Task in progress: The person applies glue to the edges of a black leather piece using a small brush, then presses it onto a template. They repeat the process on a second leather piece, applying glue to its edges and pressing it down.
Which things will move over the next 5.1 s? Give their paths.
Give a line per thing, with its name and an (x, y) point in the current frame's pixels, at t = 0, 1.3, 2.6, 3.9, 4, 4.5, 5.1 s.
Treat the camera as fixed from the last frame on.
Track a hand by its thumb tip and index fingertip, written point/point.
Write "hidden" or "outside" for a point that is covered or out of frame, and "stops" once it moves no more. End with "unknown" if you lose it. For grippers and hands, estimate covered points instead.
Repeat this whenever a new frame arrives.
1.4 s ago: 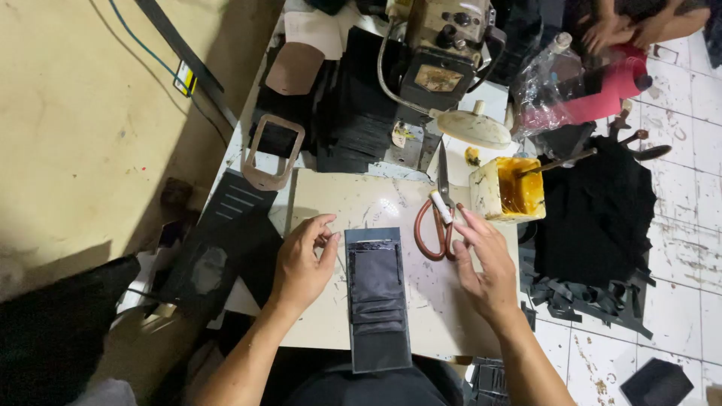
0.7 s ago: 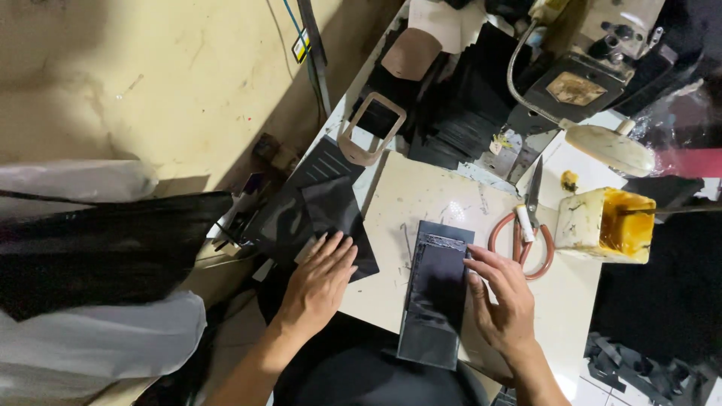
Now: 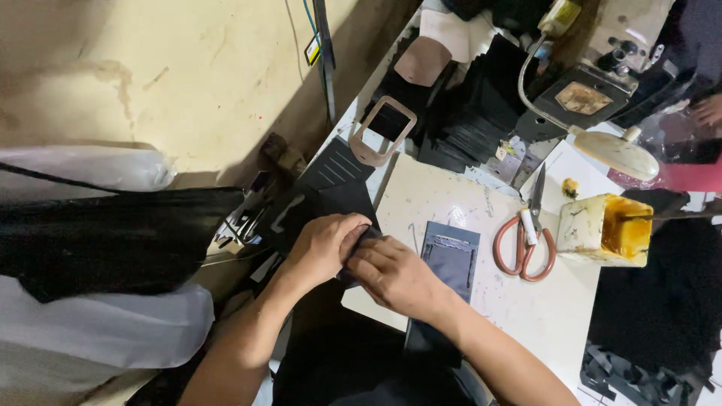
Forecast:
black fabric lining sheet: (359, 250) (451, 335) (443, 290) stops
left hand: (364, 226)/(367, 224) (444, 299)/(456, 291) (432, 257)/(420, 261) (430, 256)/(418, 262) (431, 255)/(418, 260) (425, 248)/(414, 250) (430, 269)/(430, 249)
right hand: (349, 266)/(347, 262) (468, 339)/(496, 290) (472, 264)/(507, 232) (468, 252)/(515, 223) (468, 253)/(514, 223) (478, 251)/(520, 224) (471, 242)/(516, 209)

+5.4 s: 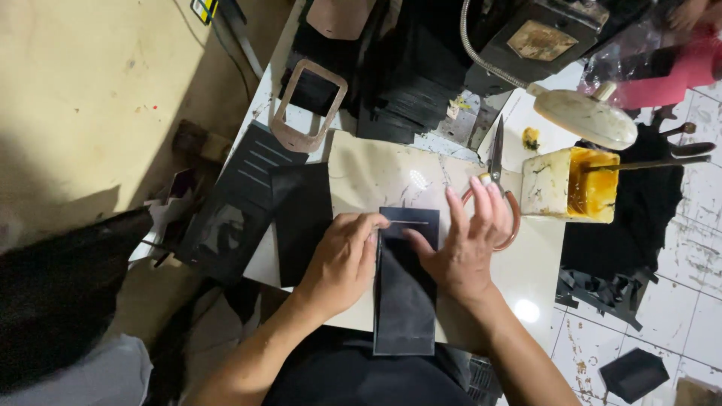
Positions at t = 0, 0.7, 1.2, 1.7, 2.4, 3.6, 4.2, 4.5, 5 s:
black leather wallet panel with card slots: (406, 282) (406, 282) (406, 282) (406, 282) (398, 271) (374, 267) (367, 264) stops
black fabric lining sheet: (406, 283) (413, 283) (413, 283) (413, 283) (401, 279) (377, 268) (370, 265) (368, 264) (363, 264)
small white glue brush: (486, 182) (486, 182) (486, 182) (486, 182) (497, 195) (595, 165) (610, 200) (543, 265) (445, 237)
left hand: (373, 235)/(388, 221) (400, 256)/(415, 236) (386, 254)/(400, 239) (362, 237)/(342, 203) (383, 277)/(384, 241) (403, 259)/(403, 230) (402, 260)/(400, 231) (406, 260)/(398, 235) (402, 266)/(397, 232)
right hand: (402, 226)/(447, 185) (419, 223)/(461, 178) (430, 219)/(471, 173) (377, 255)/(392, 209) (490, 214)/(510, 192) (593, 171)/(596, 161) (619, 199)/(620, 184) (562, 270)/(563, 257) (447, 231)/(444, 224)

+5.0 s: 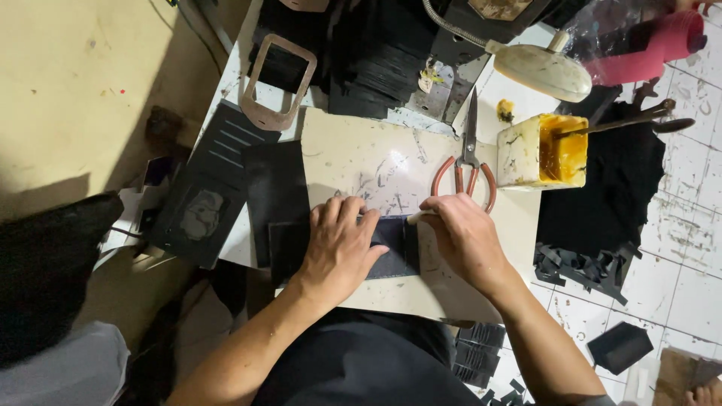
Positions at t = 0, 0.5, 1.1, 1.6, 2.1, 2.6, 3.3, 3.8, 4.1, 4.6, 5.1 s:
black leather wallet panel with card slots: (344, 250) (344, 250) (346, 247) (344, 248) (343, 250) (404, 260) (393, 247) (394, 242) stops
black fabric lining sheet: (344, 250) (344, 250) (346, 247) (344, 248) (343, 250) (402, 261) (392, 248) (393, 243) stops
small white glue brush: (421, 217) (416, 236) (418, 216) (417, 273) (457, 261) (573, 160) (574, 171) (437, 182) (431, 178) (427, 224) (460, 249)
left hand: (382, 251)/(376, 216) (382, 249)/(376, 215) (383, 248)/(376, 214) (383, 243)/(373, 214) (381, 244)/(371, 216) (392, 238)/(388, 204) (378, 215)/(368, 167) (384, 211)/(371, 165) (383, 212)/(370, 166) (381, 214)/(367, 169) (377, 200)/(360, 157)
right hand: (423, 211)/(419, 204) (421, 233)/(413, 224) (425, 213)/(419, 210) (426, 284)/(419, 269) (463, 267)/(460, 252) (583, 161)/(584, 151) (594, 161)/(592, 154) (447, 180)/(446, 170) (438, 175)/(438, 165) (435, 220)/(434, 214) (470, 245)/(467, 240)

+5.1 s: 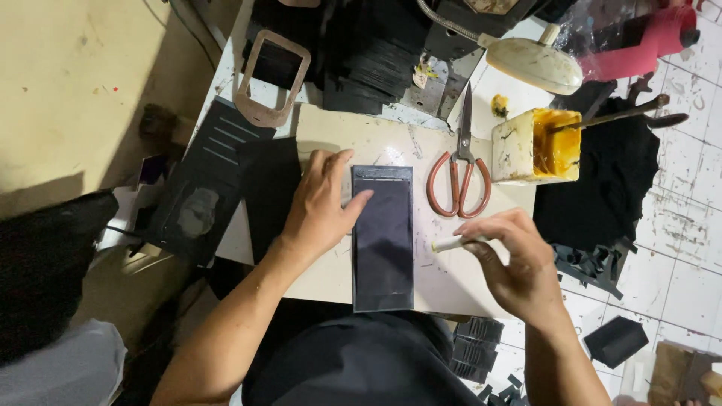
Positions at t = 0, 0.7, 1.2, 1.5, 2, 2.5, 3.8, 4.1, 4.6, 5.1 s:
black leather wallet panel with card slots: (382, 238) (393, 242) (394, 241) (394, 239) (384, 240) (383, 244) (382, 254) stops
black fabric lining sheet: (382, 239) (391, 244) (391, 242) (391, 240) (383, 241) (385, 244) (382, 228) (379, 218) stops
small white glue brush: (451, 244) (375, 183) (374, 213) (378, 250) (485, 174) (457, 167) stops
left hand: (369, 198)/(352, 154) (360, 177)/(345, 134) (361, 173)/(345, 135) (360, 173)/(346, 136) (368, 175)/(371, 150) (384, 189)/(388, 162) (363, 214)/(357, 214) (362, 198)/(354, 202) (364, 194)/(350, 199) (363, 195)/(348, 201)
right hand: (461, 240)/(457, 235) (374, 179)/(372, 173) (375, 209)/(373, 204) (380, 246)/(376, 243) (490, 199)/(491, 182) (462, 192)/(461, 176) (410, 221)/(411, 214) (397, 183)/(407, 186) (394, 177)/(407, 182) (415, 174)/(434, 147)

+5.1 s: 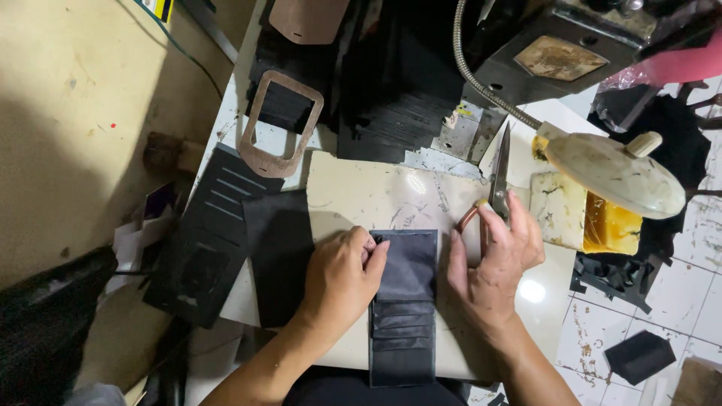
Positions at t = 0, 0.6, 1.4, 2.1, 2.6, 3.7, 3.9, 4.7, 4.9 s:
black leather wallet panel with card slots: (404, 307) (404, 307) (404, 307) (404, 307) (404, 307) (404, 307) (404, 307) (378, 273) (373, 274)
left hand: (388, 246)/(370, 251) (408, 284)/(395, 241) (384, 272)/(378, 236) (372, 248)/(383, 213) (450, 363)/(423, 279) (363, 304)/(352, 255) (377, 302)/(365, 254) (390, 390)/(403, 364) outside/(396, 376)
right hand: (450, 227)/(477, 204) (427, 235)/(468, 195) (435, 230)/(482, 186) (373, 302)/(397, 253) (429, 229)/(438, 180) (439, 304)/(467, 231) (377, 284)/(401, 213) (523, 310)/(550, 259) (424, 329)/(470, 282)

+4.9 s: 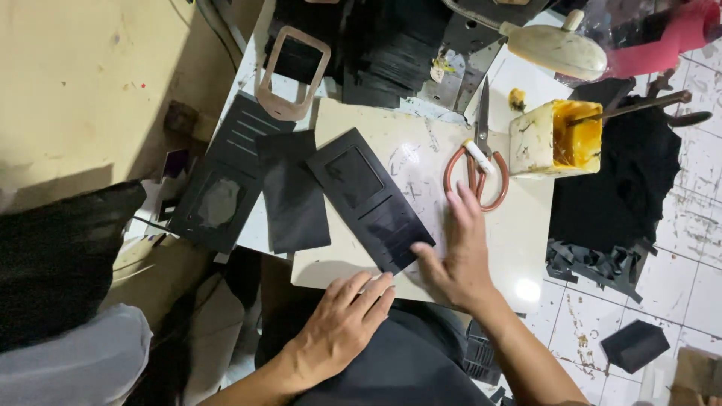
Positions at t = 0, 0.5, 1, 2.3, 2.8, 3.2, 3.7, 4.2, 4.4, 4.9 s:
black leather wallet panel with card slots: (370, 203) (370, 203) (370, 203) (370, 203) (370, 203) (384, 207) (429, 227) (566, 282) (647, 342) (687, 396)
left hand: (380, 317)/(392, 288) (397, 308)/(393, 266) (393, 306)/(389, 263) (373, 291)/(356, 305) (384, 290)/(369, 294) (400, 285)/(403, 278) (432, 283)/(438, 268) (475, 243)/(482, 214) (482, 237)/(489, 220) (473, 225)/(476, 201)
right hand: (414, 242)/(449, 191) (395, 241)/(436, 185) (405, 241)/(440, 189) (326, 186)/(335, 128) (345, 237)/(359, 169) (477, 211)/(461, 169) (438, 273)/(466, 182) (562, 307)/(592, 278) (642, 358)/(665, 340) (687, 404)/(701, 400)

